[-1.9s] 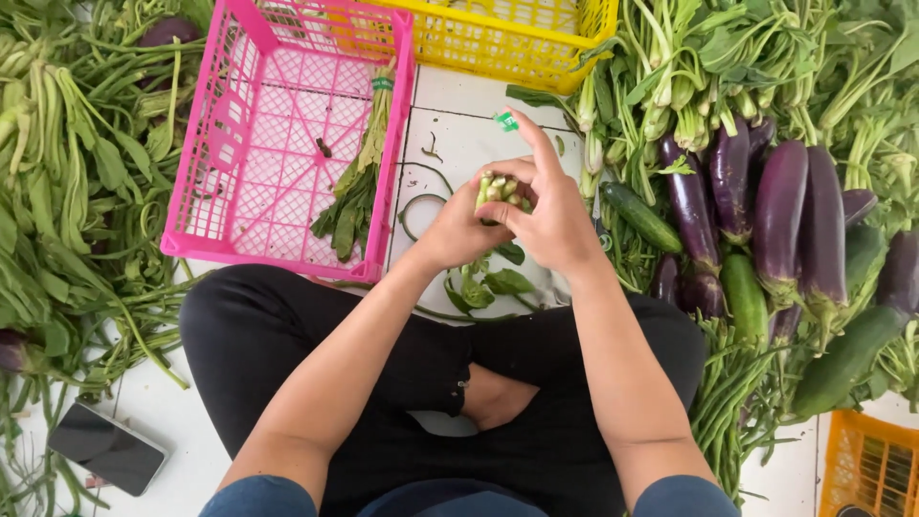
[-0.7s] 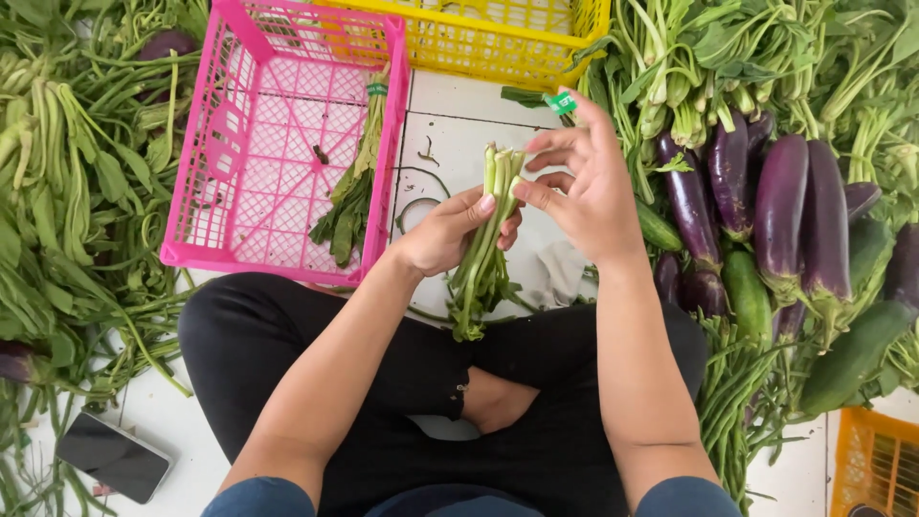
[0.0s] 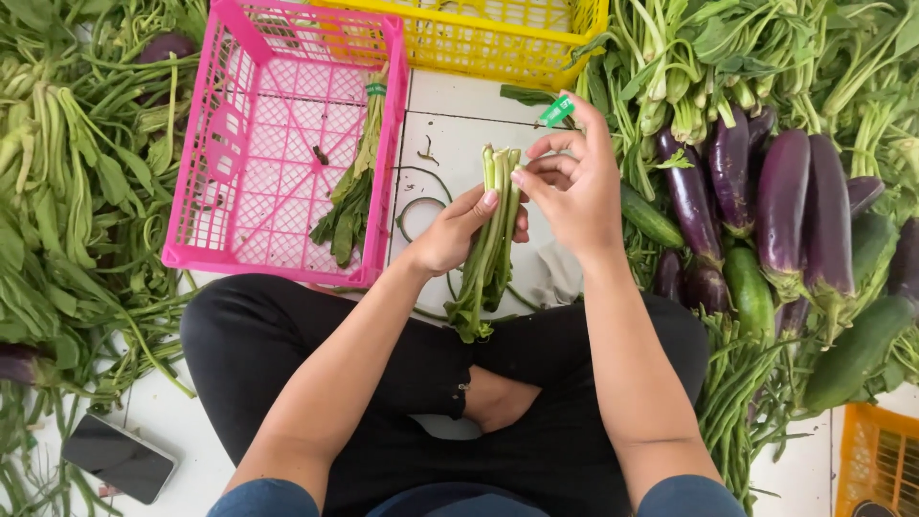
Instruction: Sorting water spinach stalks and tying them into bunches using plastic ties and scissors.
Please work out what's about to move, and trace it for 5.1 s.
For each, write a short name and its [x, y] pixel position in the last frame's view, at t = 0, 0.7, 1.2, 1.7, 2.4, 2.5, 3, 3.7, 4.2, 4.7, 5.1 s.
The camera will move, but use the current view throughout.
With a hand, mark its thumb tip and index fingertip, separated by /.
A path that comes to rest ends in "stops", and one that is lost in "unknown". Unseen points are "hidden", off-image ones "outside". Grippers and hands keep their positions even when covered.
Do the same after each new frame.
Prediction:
green printed plastic tie: [557, 111] [505, 130] [472, 165] [467, 171] [479, 170] [482, 173] [485, 187] stops
left hand: [493, 187]/[516, 206] [476, 181]/[499, 204] [471, 175]/[502, 196] [465, 185]/[480, 183] [439, 164]/[476, 185] [440, 167]/[479, 188] [448, 173]/[488, 191] [447, 171]/[490, 200] [447, 173]/[500, 175] [440, 171]/[499, 179] [442, 169]/[499, 198]
right hand: [517, 175]/[566, 97] [492, 185]/[508, 119] [490, 198]/[480, 157] [491, 207]/[480, 161] [505, 193]/[498, 158] [511, 185]/[502, 156] [511, 185]/[503, 174] [491, 184]/[491, 172] [500, 182]/[494, 177] [502, 184]/[491, 190] [518, 178]/[508, 181]

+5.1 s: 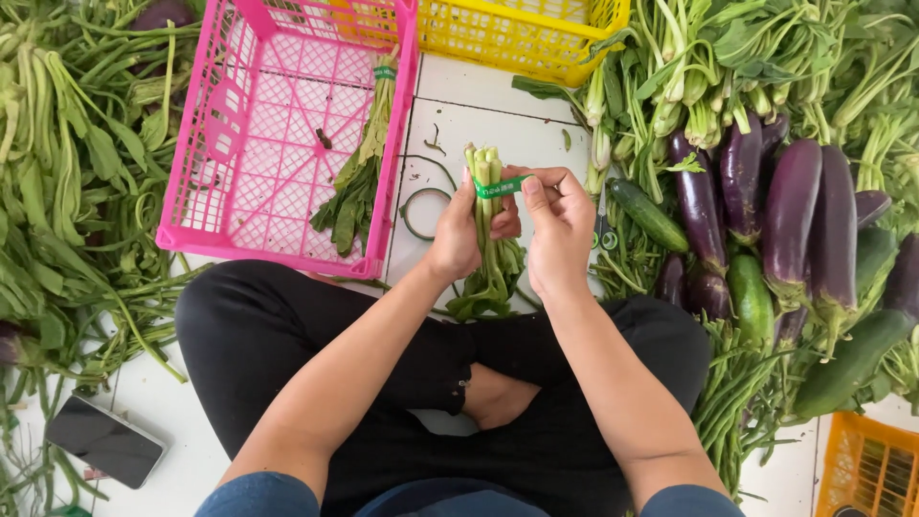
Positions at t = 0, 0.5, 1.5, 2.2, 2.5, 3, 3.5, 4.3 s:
large water spinach bunch: [487, 237] [493, 237] [498, 231] [511, 239] [508, 243] [502, 238] [472, 225] [499, 220]
green printed plastic tie: [497, 188] [498, 204] [500, 194] [513, 229] [513, 231] [503, 208] [441, 148] [503, 121]
left hand: [458, 163]/[515, 196] [474, 171]/[507, 223] [467, 169]/[504, 220] [507, 195]/[518, 255] [506, 199]/[519, 255] [492, 175]/[519, 225] [431, 149]/[456, 149] [479, 160]/[512, 172]
right hand: [535, 176]/[525, 179] [528, 181]/[521, 179] [538, 170]/[532, 170] [530, 207]/[524, 199] [529, 208]/[470, 187] [506, 176]/[467, 172] [464, 208]/[470, 197] [483, 173]/[503, 162]

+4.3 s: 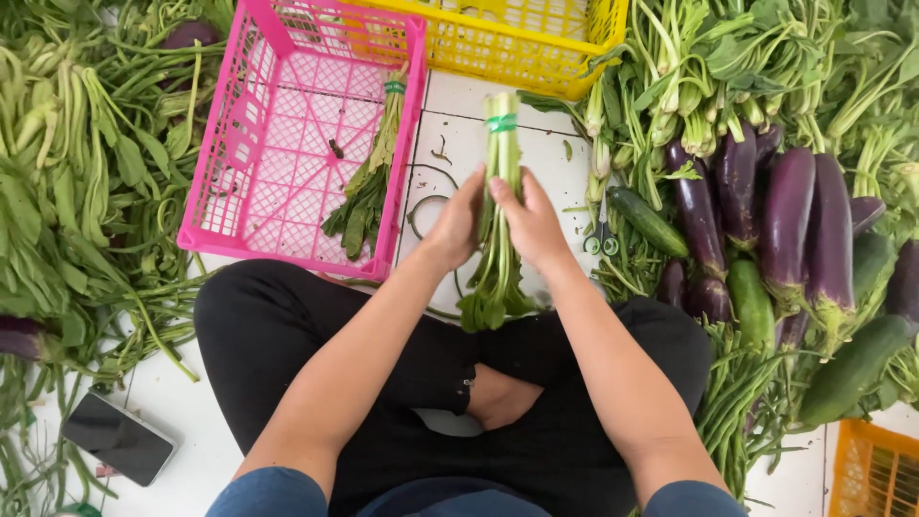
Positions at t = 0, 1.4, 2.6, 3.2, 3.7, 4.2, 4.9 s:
large water spinach bunch: [498, 218] [431, 162] [371, 111] [368, 131] [386, 147] [381, 146] [377, 155]
green printed plastic tie: [501, 124] [443, 52] [376, 21] [373, 53] [387, 68] [379, 65] [371, 72]
left hand: [479, 161]/[510, 173] [437, 162]/[450, 185] [365, 153]/[354, 83] [355, 159]/[362, 136] [390, 179]/[378, 134] [382, 190]/[378, 125] [362, 144]/[362, 121]
right hand: [483, 170]/[502, 163] [428, 114]/[445, 105] [367, 65]/[382, 48] [370, 86]/[382, 74] [381, 108]/[399, 73] [381, 99]/[395, 59] [359, 111]/[350, 84]

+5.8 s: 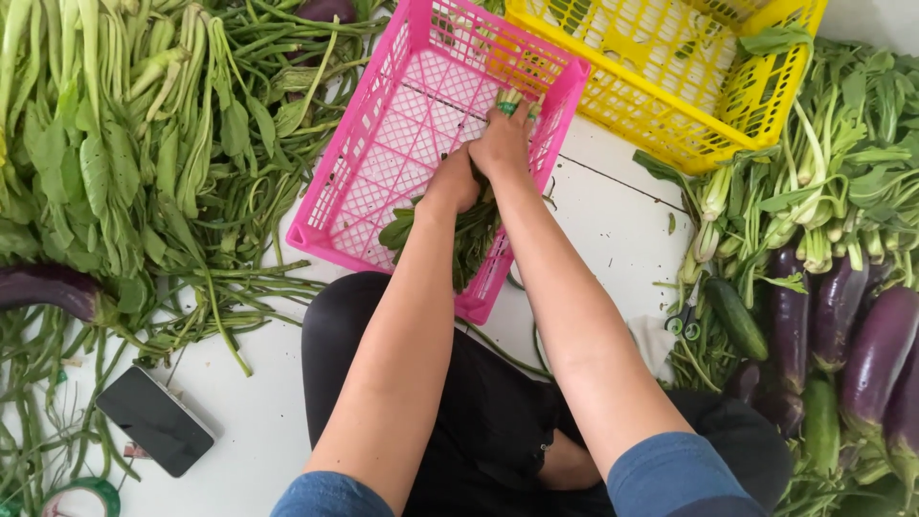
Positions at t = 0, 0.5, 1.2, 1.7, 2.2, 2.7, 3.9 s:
large water spinach bunch: [480, 191] [479, 187] [479, 187] [464, 203] stops
left hand: [471, 180]/[479, 149] [479, 172]/[479, 154] [494, 182]/[477, 151] [492, 173]/[493, 146] [612, 255]/[634, 243] [620, 304]/[647, 298] [602, 298]/[619, 286]
right hand: [481, 147]/[489, 116] [487, 139]/[491, 105] [485, 133]/[508, 97] [496, 134]/[489, 120] [659, 257]/[653, 240] [677, 289]/[674, 276] [806, 238]/[841, 213]

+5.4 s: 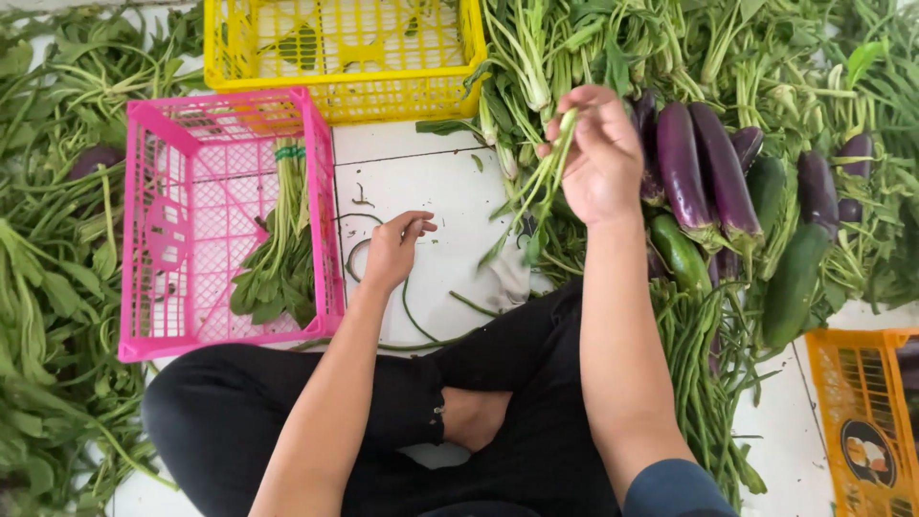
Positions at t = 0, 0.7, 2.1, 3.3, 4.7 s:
small bunch of water spinach stalks: [547, 169] [491, 215] [359, 253] [394, 259] [399, 259]
left hand: [418, 226]/[430, 218] [330, 218]/[382, 198] [346, 206]/[382, 178] [379, 212]/[411, 194] [389, 218]/[417, 200]
right hand: [577, 117]/[575, 96] [503, 186]/[498, 169] [353, 252]/[340, 241] [577, 120]/[588, 100] [690, 23]/outside

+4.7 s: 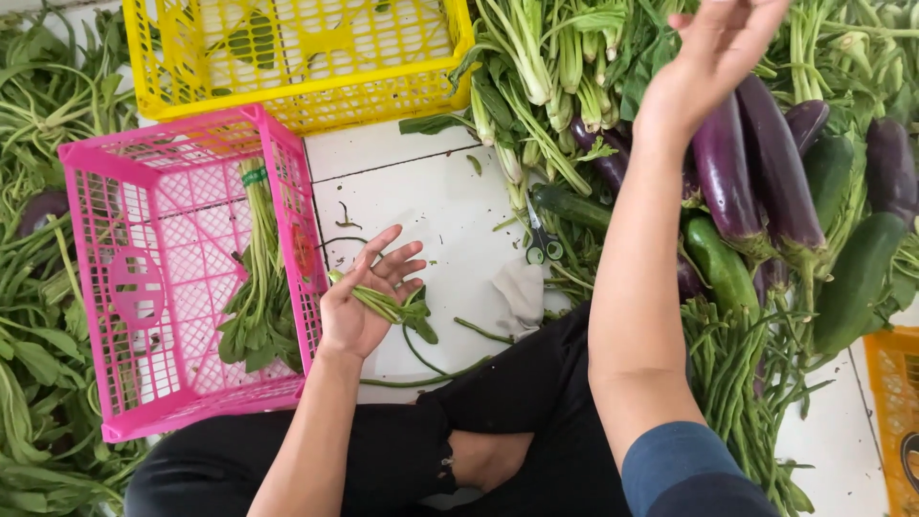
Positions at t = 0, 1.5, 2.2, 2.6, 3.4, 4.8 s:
small bunch of water spinach stalks: [382, 303] [327, 305] [326, 308] [320, 311] [339, 304] [366, 294]
left hand: [364, 258]/[396, 229] [240, 257]/[325, 214] [245, 259]/[328, 213] [241, 267]/[327, 213] [296, 255]/[328, 212] [336, 246]/[368, 215]
right hand: outside [322, 283]/[317, 258] [330, 286]/[314, 284] [311, 288]/[300, 287] [322, 257]/[315, 248] [623, 21]/[624, 30]

